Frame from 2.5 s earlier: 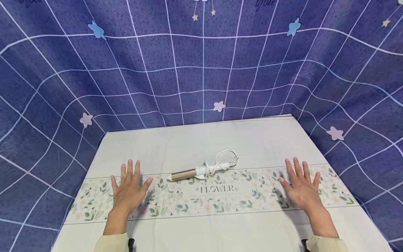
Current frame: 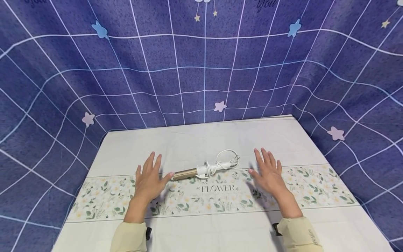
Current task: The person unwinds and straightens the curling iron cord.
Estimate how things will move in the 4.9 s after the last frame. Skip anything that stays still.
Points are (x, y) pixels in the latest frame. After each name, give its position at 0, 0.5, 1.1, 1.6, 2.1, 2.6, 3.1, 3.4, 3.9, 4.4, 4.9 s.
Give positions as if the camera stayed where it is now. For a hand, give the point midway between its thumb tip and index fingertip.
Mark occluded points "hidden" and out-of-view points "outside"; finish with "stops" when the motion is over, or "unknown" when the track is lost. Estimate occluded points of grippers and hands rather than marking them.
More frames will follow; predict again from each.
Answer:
left hand: (162, 163) (169, 165) (175, 168) (179, 170) (184, 171) (186, 171) (189, 172) stops

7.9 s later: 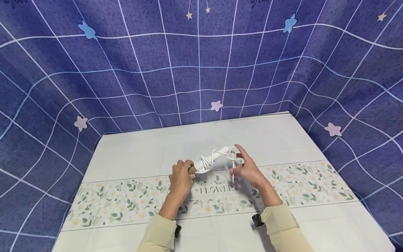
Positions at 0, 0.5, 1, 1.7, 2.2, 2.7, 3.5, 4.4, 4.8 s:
white and gold curling iron with cord: (200, 165) (197, 159) (194, 159) (192, 158) (189, 160) (188, 165) (175, 167) (168, 164) (167, 163)
left hand: (190, 169) (185, 165) (183, 166) (180, 165) (178, 166) (176, 170) (162, 174) (155, 172) (155, 171)
right hand: (228, 158) (230, 167) (231, 175) (236, 163) (245, 157) (253, 150) (270, 149) (265, 155) (264, 157)

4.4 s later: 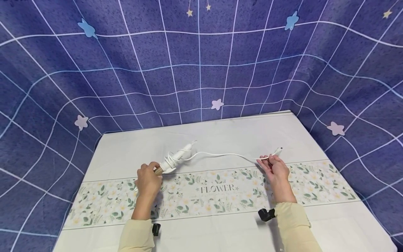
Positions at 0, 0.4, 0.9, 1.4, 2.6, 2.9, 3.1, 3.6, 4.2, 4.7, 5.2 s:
right hand: (266, 155) (265, 156) (266, 155) (264, 149) (219, 152) (210, 154) (203, 156) (198, 151) (208, 140) (220, 136) (225, 134)

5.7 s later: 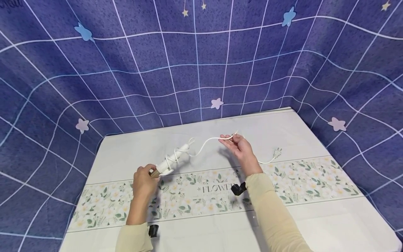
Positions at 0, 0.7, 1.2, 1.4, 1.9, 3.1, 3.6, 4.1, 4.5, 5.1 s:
white and gold curling iron with cord: (166, 165) (162, 170) (156, 170) (155, 169) (154, 167) (159, 164) (160, 164) (162, 163) (164, 164) (163, 168)
left hand: (153, 173) (149, 177) (142, 179) (140, 179) (140, 177) (145, 173) (147, 173) (149, 173) (152, 172) (150, 177)
right hand: (229, 135) (242, 127) (247, 128) (245, 131) (238, 134) (208, 141) (195, 149) (184, 153) (178, 156) (189, 144)

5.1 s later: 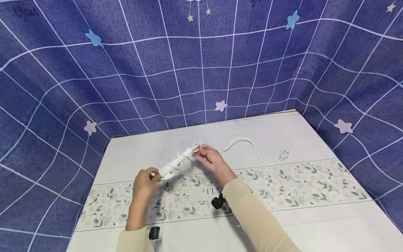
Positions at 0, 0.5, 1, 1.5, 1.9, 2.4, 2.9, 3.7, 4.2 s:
white and gold curling iron with cord: (168, 169) (161, 171) (153, 174) (148, 182) (140, 179) (133, 177) (132, 175) (135, 172) (139, 170)
left hand: (155, 177) (147, 181) (139, 184) (133, 191) (126, 192) (120, 190) (119, 189) (122, 186) (127, 183)
right hand: (194, 146) (208, 136) (215, 133) (223, 128) (225, 130) (220, 138) (215, 146) (211, 139) (196, 146)

